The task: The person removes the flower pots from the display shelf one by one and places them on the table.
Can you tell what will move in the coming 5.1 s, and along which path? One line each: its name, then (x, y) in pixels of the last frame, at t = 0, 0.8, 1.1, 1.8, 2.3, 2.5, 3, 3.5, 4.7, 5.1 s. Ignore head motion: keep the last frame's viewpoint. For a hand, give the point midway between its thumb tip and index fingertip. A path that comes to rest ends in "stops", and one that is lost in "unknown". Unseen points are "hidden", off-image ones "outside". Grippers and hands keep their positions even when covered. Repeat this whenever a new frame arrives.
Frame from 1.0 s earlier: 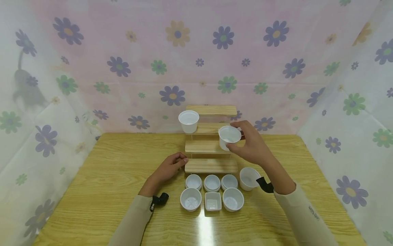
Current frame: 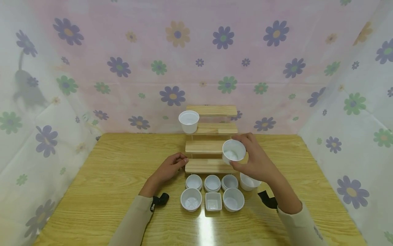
round white plastic flower pot: (234, 152) (236, 161) (240, 162) (248, 166) (257, 167) (260, 167) (268, 166) (273, 167) (271, 174) (269, 175)
right hand: (227, 150) (230, 160) (233, 161) (240, 166) (249, 166) (252, 166) (260, 165) (265, 167) (266, 175) (265, 175)

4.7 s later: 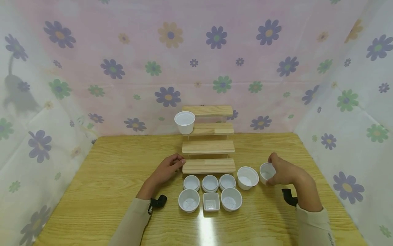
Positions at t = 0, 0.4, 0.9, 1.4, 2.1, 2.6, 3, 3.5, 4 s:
right hand: (263, 174) (261, 174) (260, 174) (260, 171) (255, 159) (249, 155) (241, 153) (239, 153) (235, 149)

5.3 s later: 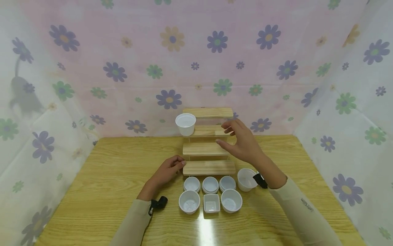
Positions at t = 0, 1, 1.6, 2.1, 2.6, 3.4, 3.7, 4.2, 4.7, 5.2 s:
round white plastic flower pot: (186, 124) (186, 124) (186, 124) (186, 124) (184, 123) (185, 125) (187, 127) (193, 132) (204, 135) (213, 140)
right hand: (216, 135) (196, 121) (181, 120) (176, 120) (175, 120) (177, 123) (178, 126) (184, 131) (194, 134) (202, 138)

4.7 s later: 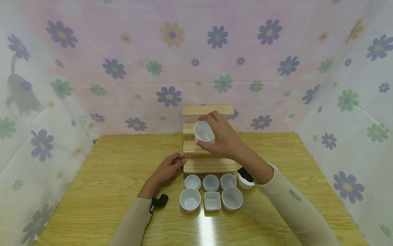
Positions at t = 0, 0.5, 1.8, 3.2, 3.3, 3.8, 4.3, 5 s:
round white plastic flower pot: (204, 133) (213, 138) (240, 151) (266, 152) (268, 152) (280, 154) (284, 159) (284, 163)
right hand: (194, 131) (202, 136) (230, 148) (256, 151) (258, 150) (271, 151) (275, 156) (277, 162)

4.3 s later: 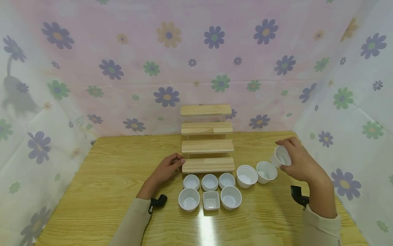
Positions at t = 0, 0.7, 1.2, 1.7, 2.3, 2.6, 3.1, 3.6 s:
round white plastic flower pot: (281, 157) (282, 161) (283, 165) (282, 167) stops
right hand: (273, 154) (275, 160) (278, 165) (278, 166) (275, 168) (275, 166) (278, 164) (280, 162)

